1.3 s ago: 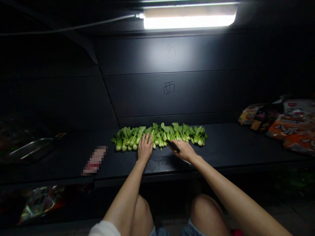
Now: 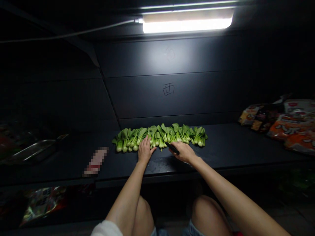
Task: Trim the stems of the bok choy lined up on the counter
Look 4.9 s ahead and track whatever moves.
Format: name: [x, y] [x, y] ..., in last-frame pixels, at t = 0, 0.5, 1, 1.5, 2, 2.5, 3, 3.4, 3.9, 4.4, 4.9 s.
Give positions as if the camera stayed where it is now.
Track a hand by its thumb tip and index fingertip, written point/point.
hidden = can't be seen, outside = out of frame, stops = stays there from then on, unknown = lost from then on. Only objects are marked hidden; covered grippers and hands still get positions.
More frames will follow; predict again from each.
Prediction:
small black-handled knife: [173, 149] [173, 151] [178, 149] [185, 147] [189, 147] [195, 144] [195, 145] [203, 146] [202, 145] [210, 145] [211, 145]
left hand: [155, 147]/[151, 137] [154, 147]/[150, 137] [155, 147]/[151, 137] [164, 150]/[164, 139] [164, 147]/[164, 140] [165, 146]/[164, 140] [165, 146]/[164, 139] [165, 146]/[164, 139] [168, 146]/[169, 138] [181, 142]/[182, 137] [184, 147]/[183, 139]
right hand: [170, 150]/[170, 147] [171, 153]/[171, 148] [176, 150]/[176, 146] [183, 148]/[182, 145] [186, 147]/[185, 144] [191, 143]/[190, 141] [192, 146]/[191, 142] [199, 144]/[197, 141] [198, 145]/[196, 143] [206, 144]/[204, 143] [206, 143]/[205, 142]

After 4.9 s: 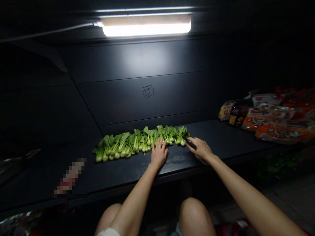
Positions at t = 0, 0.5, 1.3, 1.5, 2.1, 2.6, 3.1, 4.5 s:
small black-handled knife: [191, 144] [195, 143] [196, 144] [197, 144] [197, 144] [199, 144] [202, 145] [183, 147]
right hand: [186, 143]/[186, 142] [190, 141]/[190, 142] [191, 144]/[191, 143] [192, 143]/[191, 142] [192, 143]/[192, 143] [193, 142]/[192, 142] [197, 144]/[197, 143] [180, 146]/[180, 144]

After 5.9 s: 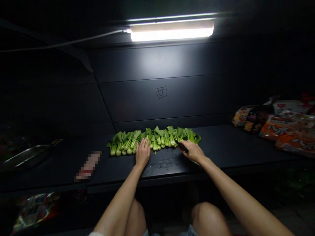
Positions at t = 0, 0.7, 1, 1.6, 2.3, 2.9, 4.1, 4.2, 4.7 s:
small black-handled knife: [182, 147] [174, 148] [173, 148] [167, 149] [163, 150] [159, 149] [152, 151] [151, 151] [146, 152]
left hand: [149, 147]/[150, 141] [150, 149]/[148, 140] [148, 149]/[148, 140] [148, 148]/[148, 139] [139, 150]/[137, 143] [140, 151]/[140, 144] [132, 148]/[127, 144] [131, 148]/[127, 144] [123, 148]/[118, 144]
right hand: [180, 148]/[179, 145] [173, 149]/[172, 146] [170, 149]/[171, 146] [165, 149]/[166, 148] [160, 151]/[162, 149] [156, 150]/[158, 147] [150, 152]/[152, 151] [149, 152]/[151, 150] [142, 153]/[145, 151]

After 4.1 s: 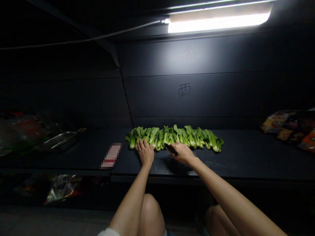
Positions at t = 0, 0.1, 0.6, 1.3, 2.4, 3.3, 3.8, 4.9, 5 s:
small black-handled knife: [171, 149] [171, 149] [166, 149] [161, 150] [153, 151] [168, 147] [175, 146] [190, 147] [192, 148]
left hand: [150, 144]/[145, 139] [150, 144]/[145, 139] [142, 142]/[137, 138] [137, 144]/[134, 140] [135, 144]/[132, 140] [138, 144]/[135, 139] [139, 144]/[136, 139] [167, 147]/[168, 139] [167, 147]/[168, 139]
right hand: [170, 150]/[171, 149] [169, 150]/[170, 148] [162, 149]/[164, 148] [159, 151]/[161, 149] [150, 151]/[153, 150] [165, 147]/[167, 147] [173, 148]/[173, 145] [190, 149]/[188, 146] [191, 149]/[189, 146]

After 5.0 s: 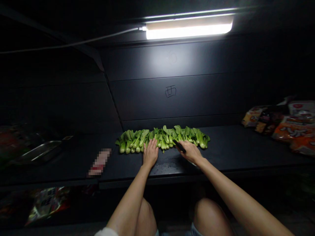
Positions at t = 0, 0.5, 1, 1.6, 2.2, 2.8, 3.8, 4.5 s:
small black-handled knife: [180, 147] [183, 146] [189, 146] [194, 147] [199, 147] [205, 148] [212, 148] [214, 147]
left hand: [157, 148]/[158, 140] [157, 148]/[158, 140] [157, 148]/[158, 139] [157, 148]/[158, 140] [157, 148]/[157, 140] [166, 146]/[166, 138] [178, 150]/[178, 142] [178, 150]/[178, 142]
right hand: [179, 148]/[178, 146] [182, 148]/[181, 145] [186, 147]/[185, 144] [192, 148]/[190, 145] [197, 148]/[196, 145] [203, 148]/[201, 145] [209, 147]/[209, 146] [212, 146]/[212, 146]

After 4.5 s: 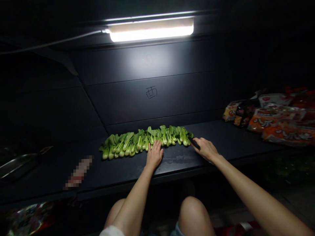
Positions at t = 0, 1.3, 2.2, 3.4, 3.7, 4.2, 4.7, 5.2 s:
small black-handled knife: [195, 144] [185, 146] [169, 147] [158, 151] stops
left hand: [162, 150]/[162, 142] [161, 149]/[160, 141] [144, 150]/[143, 143] [141, 151]/[140, 144] [141, 151]/[140, 143] [138, 144]/[136, 143] [140, 146]/[141, 147] [136, 146]/[137, 141]
right hand: [192, 143]/[193, 143] [183, 148]/[183, 145] [166, 148]/[167, 146] [155, 151]/[157, 150] stops

